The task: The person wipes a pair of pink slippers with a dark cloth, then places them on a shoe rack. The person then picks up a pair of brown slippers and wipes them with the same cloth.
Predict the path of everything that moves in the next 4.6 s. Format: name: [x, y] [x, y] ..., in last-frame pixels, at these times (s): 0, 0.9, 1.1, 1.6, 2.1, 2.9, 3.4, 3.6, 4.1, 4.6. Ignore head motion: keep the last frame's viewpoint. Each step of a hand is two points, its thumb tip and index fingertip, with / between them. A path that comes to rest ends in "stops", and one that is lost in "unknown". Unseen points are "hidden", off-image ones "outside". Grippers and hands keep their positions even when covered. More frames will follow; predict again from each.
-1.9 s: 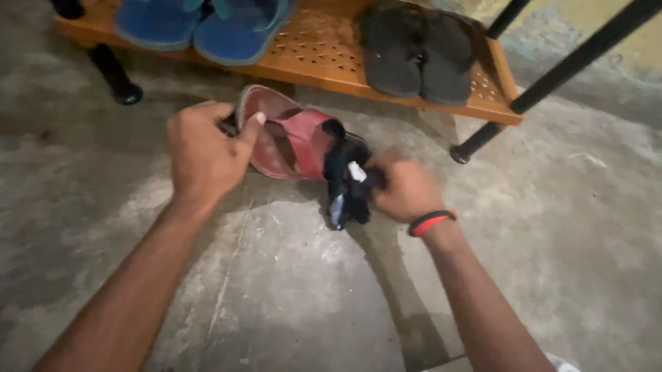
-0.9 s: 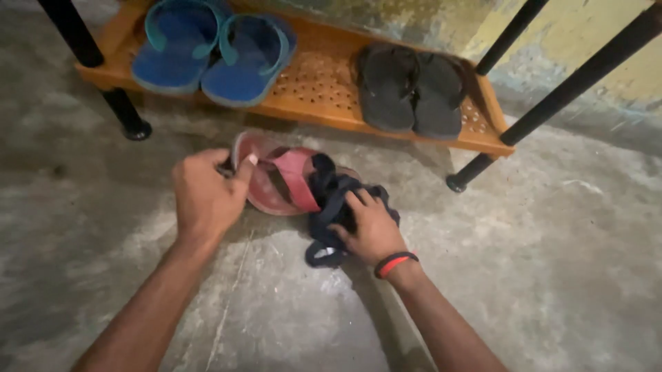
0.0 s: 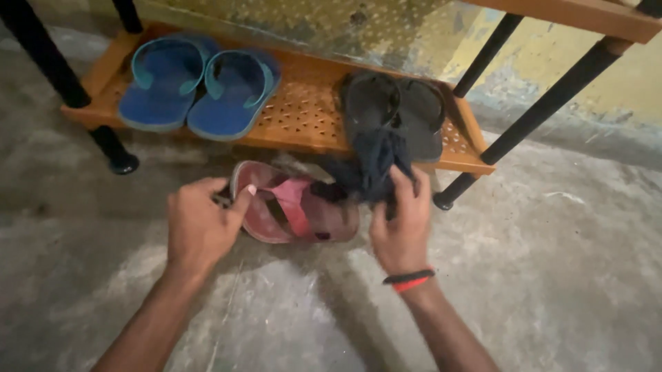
reddish-pink slipper: [295, 205] [285, 202] [278, 201] [280, 234] [249, 274] [259, 221] [252, 202] [255, 203] [258, 200] [248, 198]
dark cloth: [374, 167] [342, 241] [347, 225] [348, 236] [292, 250] [336, 224] [323, 264] [367, 170] [346, 178] [315, 229]
left hand: [252, 184]/[229, 188] [245, 182]/[233, 189] [239, 183]/[236, 189] [242, 217]/[238, 222] [258, 206]/[248, 181] [213, 168]/[184, 157] [203, 158]/[173, 151] [205, 161]/[172, 155] [211, 161]/[179, 154] [209, 165]/[178, 158]
right hand: [386, 210]/[386, 177] [364, 236]/[353, 219] [374, 221]/[370, 202] [319, 265]/[315, 237] [302, 276]/[293, 271] [351, 254]/[340, 233] [346, 262]/[339, 244] [378, 198]/[386, 167] [344, 215]/[350, 182] [335, 237]/[331, 203]

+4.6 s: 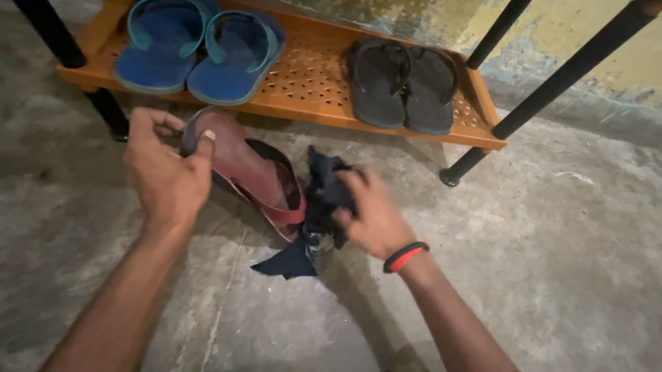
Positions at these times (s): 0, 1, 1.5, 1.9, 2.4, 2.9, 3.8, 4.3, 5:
reddish-pink slipper: [251, 174] [249, 202] [253, 187] [287, 172] [311, 184] [339, 214] [309, 160] [326, 146] [312, 146]
dark cloth: [321, 207] [334, 212] [309, 147] [337, 155] [345, 159] [354, 161] [385, 120] [344, 184] [308, 183]
left hand: [211, 138]/[178, 130] [289, 228]/[274, 214] [295, 182]/[302, 160] [276, 172]/[296, 161] [331, 196]/[338, 178] [332, 200]/[320, 163] [294, 186]/[298, 151] [303, 199]/[318, 134] [282, 185]/[303, 156]
right hand: [340, 215]/[337, 180] [362, 208]/[347, 183] [334, 208]/[322, 169] [352, 190]/[352, 164] [334, 216]/[356, 158] [370, 194]/[382, 155] [378, 175]/[400, 135] [374, 190]/[373, 163] [340, 221]/[344, 211]

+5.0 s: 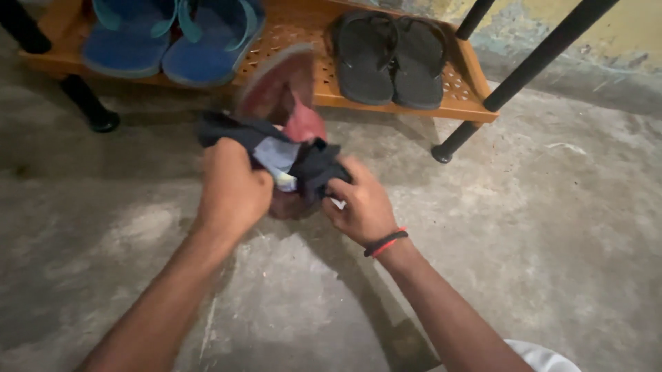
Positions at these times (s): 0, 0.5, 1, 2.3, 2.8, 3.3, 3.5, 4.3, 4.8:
reddish-pink slipper: [290, 119] [236, 94] [266, 113] [257, 111] [269, 109] [299, 123] [309, 125] [247, 136] [250, 128]
dark cloth: [290, 160] [313, 140] [327, 169] [357, 131] [298, 159] [294, 198] [310, 184] [303, 215] [299, 194]
left hand: [260, 163]/[280, 131] [230, 143]/[230, 124] [260, 143]/[262, 114] [260, 143]/[259, 119] [274, 138]/[273, 120] [297, 151]/[295, 131] [300, 155]/[299, 131] [255, 152]/[239, 132] [262, 155]/[245, 133]
right hand: [326, 199]/[329, 188] [387, 138]/[393, 122] [313, 187]/[317, 172] [338, 170]/[354, 135] [301, 198]/[307, 148] [293, 231]/[287, 185] [298, 213]/[289, 171] [324, 225]/[315, 189] [324, 219]/[304, 190]

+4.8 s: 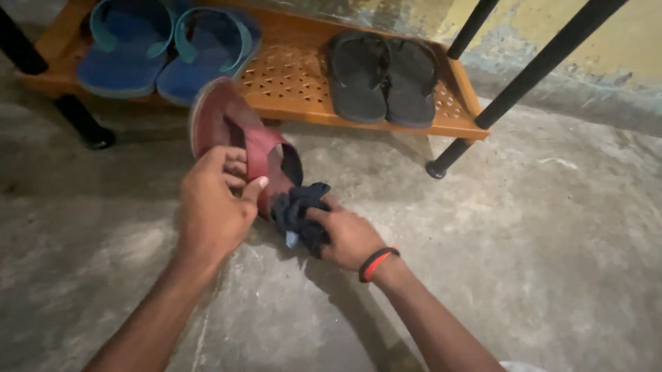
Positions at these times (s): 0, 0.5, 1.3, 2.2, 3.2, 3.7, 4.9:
reddish-pink slipper: [254, 153] [254, 156] [256, 163] [252, 161] [284, 175] [283, 201] [280, 204]
dark cloth: [301, 215] [307, 220] [325, 173] [317, 182] [335, 184] [305, 230] [313, 199]
left hand: [265, 179]/[249, 158] [266, 179]/[249, 157] [264, 180]/[247, 160] [265, 179]/[243, 156] [257, 196]/[262, 154] [274, 206]/[265, 174] [309, 266]/[276, 209]
right hand: [325, 241]/[306, 211] [335, 240]/[319, 210] [329, 220]/[325, 184] [340, 211]/[335, 178] [341, 201]/[338, 166] [303, 216]/[301, 206] [314, 234]/[316, 200]

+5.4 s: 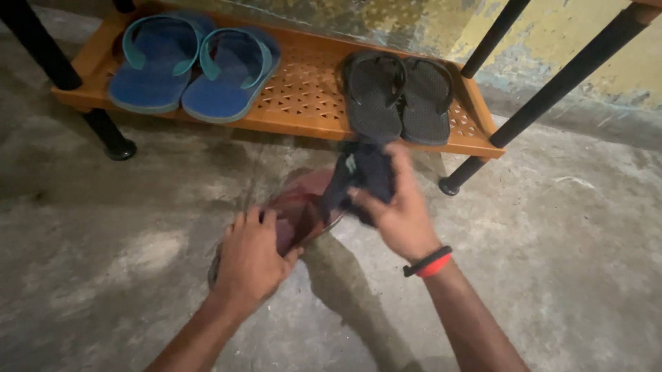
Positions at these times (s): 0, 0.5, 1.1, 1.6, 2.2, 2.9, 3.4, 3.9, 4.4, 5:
reddish-pink slipper: [284, 219] [275, 207] [270, 197] [289, 206] [287, 206] [296, 198] [290, 174] [288, 173] [290, 170] [281, 171]
dark cloth: [362, 181] [354, 195] [349, 168] [387, 176] [341, 177] [351, 183] [327, 215] [347, 177] [357, 169] [330, 191]
left hand: [296, 254]/[275, 215] [280, 234]/[265, 194] [276, 227]/[263, 183] [286, 247]/[282, 186] [286, 248]/[283, 193] [293, 244]/[281, 185] [289, 219]/[258, 175] [297, 215]/[257, 173] [290, 225]/[256, 177] [296, 218]/[252, 179]
right hand: [352, 195]/[374, 152] [363, 206]/[357, 176] [344, 198]/[359, 152] [399, 184]/[395, 155] [355, 213]/[347, 179] [353, 207]/[358, 169] [322, 226]/[326, 195] [339, 198]/[357, 163] [359, 185]/[367, 167] [352, 213]/[343, 181]

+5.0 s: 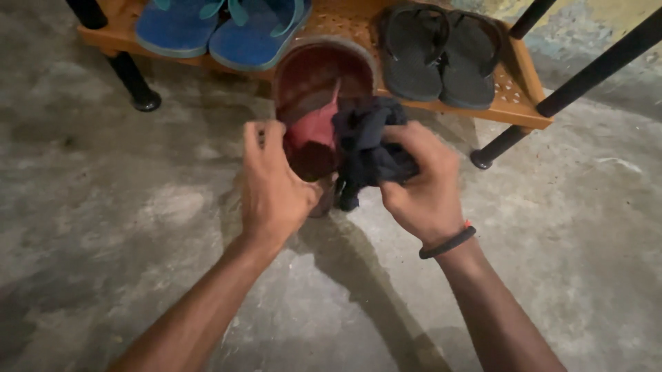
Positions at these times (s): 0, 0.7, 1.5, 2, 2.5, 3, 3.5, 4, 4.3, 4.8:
reddish-pink slipper: [316, 124] [305, 119] [326, 118] [327, 110] [325, 110] [335, 108] [336, 106] [358, 100] [361, 109] [369, 125]
dark cloth: [370, 147] [390, 126] [367, 150] [365, 176] [347, 202] [362, 153] [443, 121] [370, 154] [342, 197] [388, 165]
left hand: [328, 176]/[285, 131] [310, 183]/[281, 121] [323, 191]/[303, 129] [322, 187]/[301, 122] [320, 186]/[299, 122] [321, 197]/[309, 125] [320, 198]/[314, 116] [322, 190]/[322, 122] [319, 190]/[321, 125] [322, 181]/[335, 139]
right hand: [392, 173]/[385, 136] [385, 147]/[404, 124] [379, 161]/[383, 121] [386, 179]/[387, 146] [372, 211]/[362, 184] [390, 176]/[387, 137] [421, 140]/[444, 114] [375, 181]/[377, 144] [362, 209]/[356, 183] [397, 163]/[398, 136]

